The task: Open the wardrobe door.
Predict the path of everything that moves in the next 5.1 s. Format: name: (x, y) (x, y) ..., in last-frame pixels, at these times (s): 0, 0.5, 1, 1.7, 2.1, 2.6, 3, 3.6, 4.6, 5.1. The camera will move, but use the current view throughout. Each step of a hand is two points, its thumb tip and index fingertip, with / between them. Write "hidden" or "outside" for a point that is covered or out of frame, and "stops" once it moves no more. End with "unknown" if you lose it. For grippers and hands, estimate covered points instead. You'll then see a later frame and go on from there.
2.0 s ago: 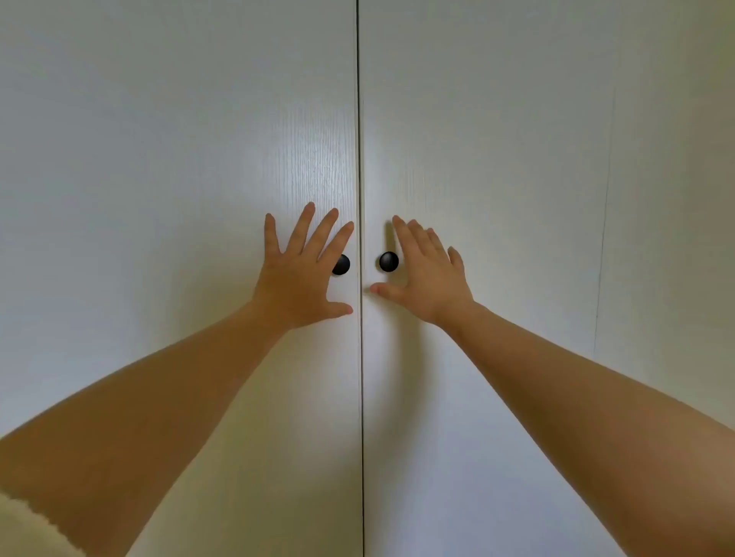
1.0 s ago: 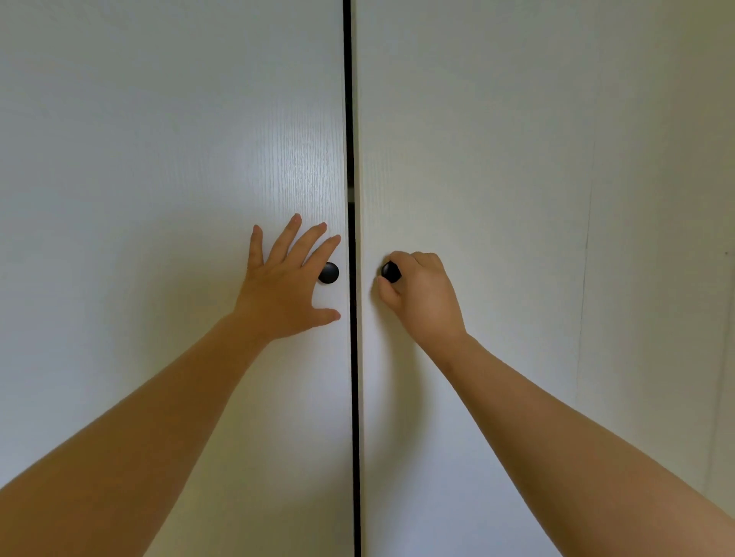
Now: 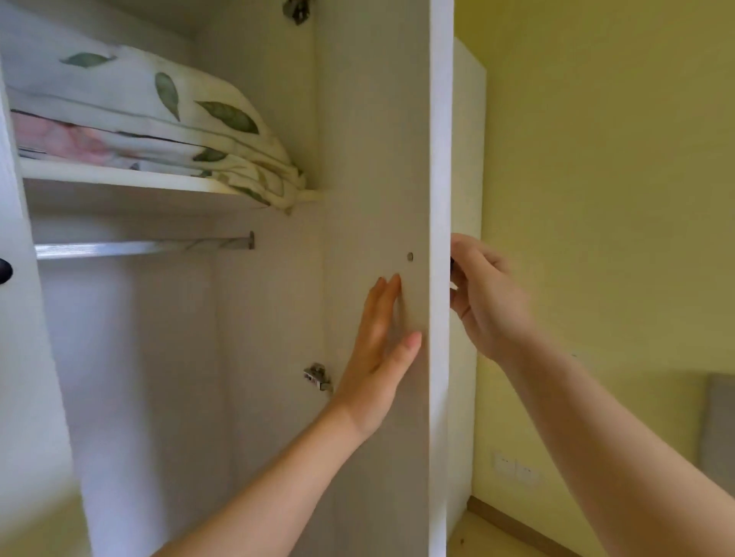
white wardrobe door with black knob (right-hinged): (385, 276) (439, 280) (451, 288) stops
white wardrobe door with black knob (left-hinged): (29, 390) (29, 390) (29, 390) (29, 390) (29, 390) outside outside outside hidden hidden
left hand: (433, 328)/(403, 267) (518, 317)/(485, 267) (525, 310)/(493, 263) (417, 301)/(417, 287) (226, 300)/(234, 294) outside outside outside unknown
right hand: (433, 242)/(413, 253) (518, 248)/(505, 255) (541, 252)/(526, 255) (482, 277)/(472, 256) (286, 295)/(279, 281) (122, 304)/(111, 302) (94, 308)/(76, 307) outside unknown

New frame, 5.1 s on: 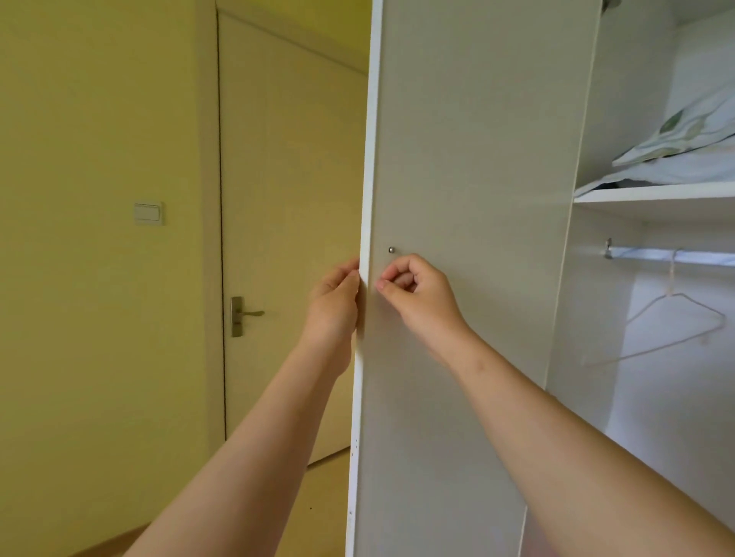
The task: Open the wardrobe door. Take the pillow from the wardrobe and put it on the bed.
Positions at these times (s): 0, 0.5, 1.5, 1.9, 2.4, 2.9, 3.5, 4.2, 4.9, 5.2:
white wardrobe door with black knob (left-hinged): (462, 276) outside stops
floral pillow: (683, 129) (683, 129) (683, 129) (683, 129) outside outside outside outside outside outside
left hand: (355, 275)/(375, 259) (419, 231)/(445, 222) outside outside outside outside outside outside outside outside
right hand: (376, 279)/(382, 280) (461, 259)/(463, 250) outside outside outside outside outside outside outside outside

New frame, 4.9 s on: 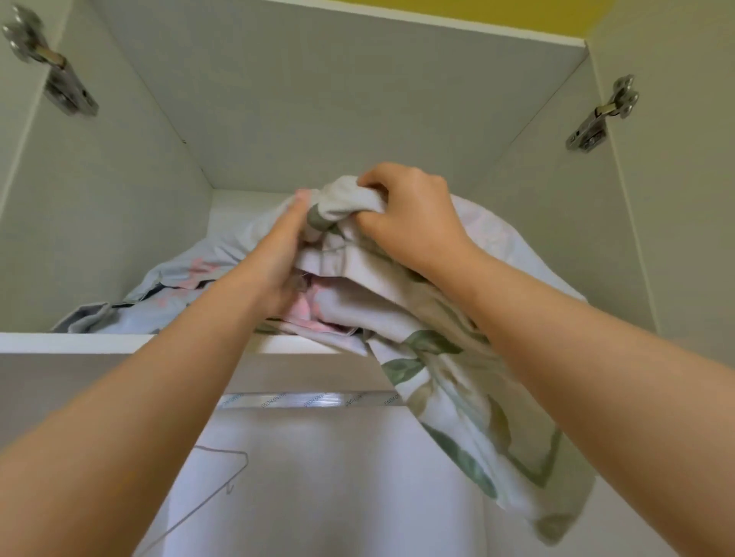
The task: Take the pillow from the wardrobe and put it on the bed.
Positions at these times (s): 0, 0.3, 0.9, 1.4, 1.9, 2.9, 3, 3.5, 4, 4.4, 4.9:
floral pillow: (367, 235) (381, 234) (393, 226) (389, 217) (359, 194) (326, 220) (323, 260) (294, 298) (306, 313) (301, 318) (292, 361)
floral pillow: (345, 312) (345, 312) (345, 312) (388, 302) (353, 312) (371, 312) (510, 345) stops
left hand: (314, 188)/(343, 208) (383, 255)/(385, 190) (387, 230)/(389, 216) (369, 174)/(368, 179) (238, 143)/(247, 145) (265, 189)/(282, 161) (270, 248)/(296, 226) (294, 263)/(288, 277) (281, 260)/(262, 257) (264, 215)/(258, 229) (248, 231)/(206, 220)
right hand: (367, 203)/(357, 178) (413, 252)/(417, 200) (450, 310)/(437, 246) (422, 272)/(421, 209) (360, 293)/(413, 220) (393, 308)/(424, 247) (400, 291)/(402, 256) (330, 258)/(352, 263) (342, 289)/(360, 316) (351, 197)/(358, 199) (307, 239)/(334, 243)

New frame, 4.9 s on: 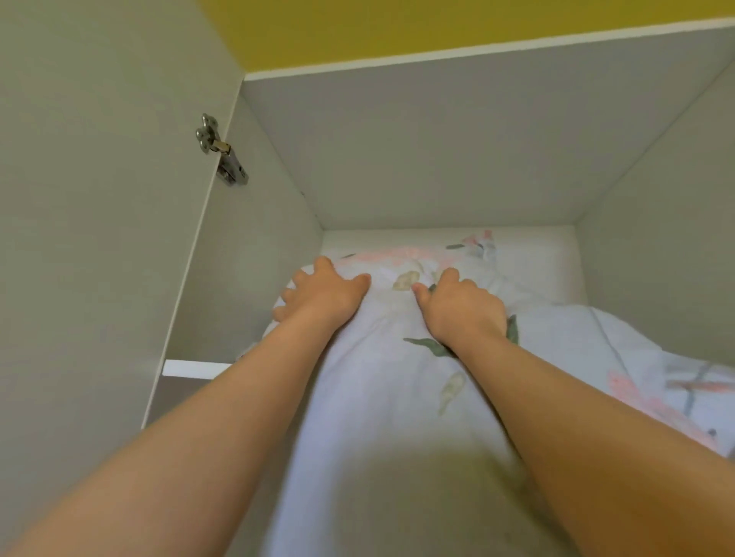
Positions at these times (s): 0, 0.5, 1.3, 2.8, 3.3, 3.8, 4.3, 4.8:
floral pillow: (408, 402) (426, 383) (436, 474) hidden hidden hidden hidden hidden
left hand: (366, 274)/(328, 264) (365, 241)/(309, 241) (324, 352)/(273, 342) outside unknown
right hand: (421, 278)/(447, 281) (468, 262)/(489, 286) (508, 328)/(519, 332) unknown

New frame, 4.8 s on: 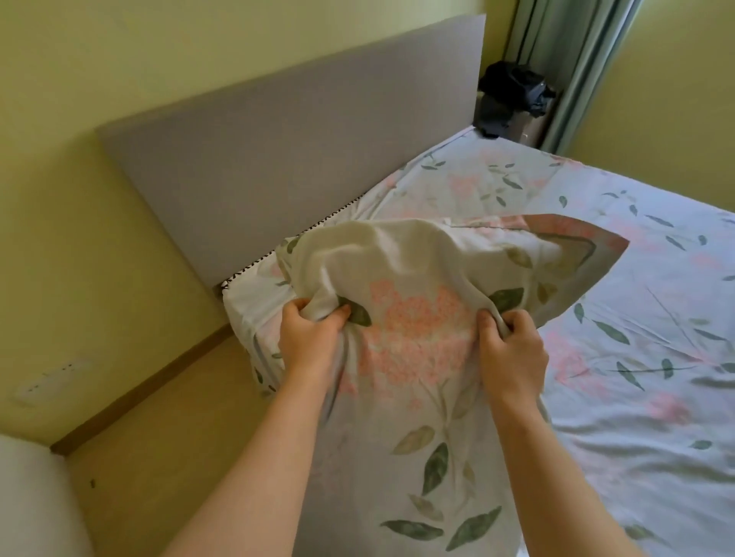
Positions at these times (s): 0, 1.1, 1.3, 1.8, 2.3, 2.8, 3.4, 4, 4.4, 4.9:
floral pillow: (413, 390) (314, 216) (311, 211) (346, 202) (352, 215) (357, 219) (356, 226) (346, 239) (344, 240) (314, 241)
left hand: (346, 298)/(317, 295) (281, 156)/(265, 153) (287, 150)/(273, 147) (337, 149)/(331, 145) (347, 161)/(342, 160) (357, 188)/(355, 178) (324, 214)/(315, 214) (301, 230)/(295, 225) (287, 248)/(283, 250) (247, 238)/(244, 244)
right hand: (488, 307)/(491, 328) (357, 163)/(357, 177) (355, 163)/(353, 174) (391, 165)/(389, 172) (397, 178)/(395, 184) (384, 196)/(403, 195) (364, 220)/(379, 225) (352, 256)/(382, 269) (336, 275)/(353, 295) (300, 272)/(319, 286)

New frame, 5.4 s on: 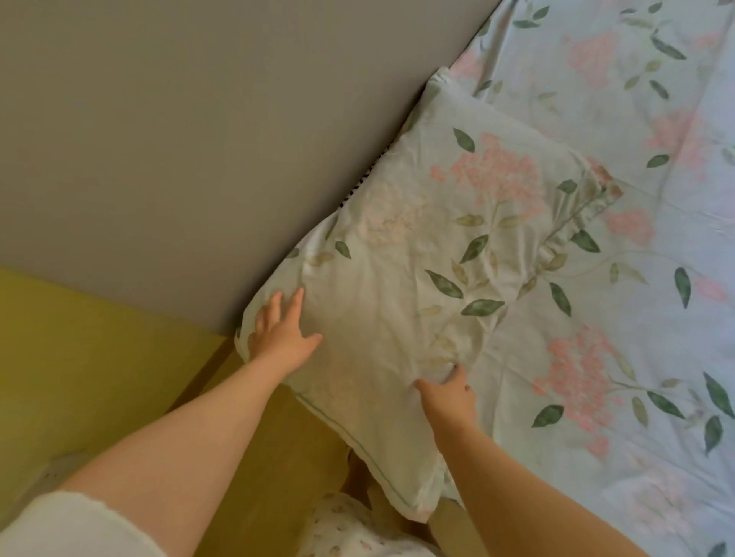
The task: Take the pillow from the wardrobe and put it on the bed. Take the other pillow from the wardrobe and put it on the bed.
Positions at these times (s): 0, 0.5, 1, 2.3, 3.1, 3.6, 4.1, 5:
floral pillow: (413, 281) (411, 271) (440, 274) (578, 366) (578, 366) (578, 366) hidden hidden
left hand: (320, 328)/(297, 284) (307, 287)/(283, 266) (461, 344)/(436, 315) outside outside unknown
right hand: (416, 374)/(454, 363) (419, 343)/(438, 343) (509, 381)/(524, 361) outside outside unknown

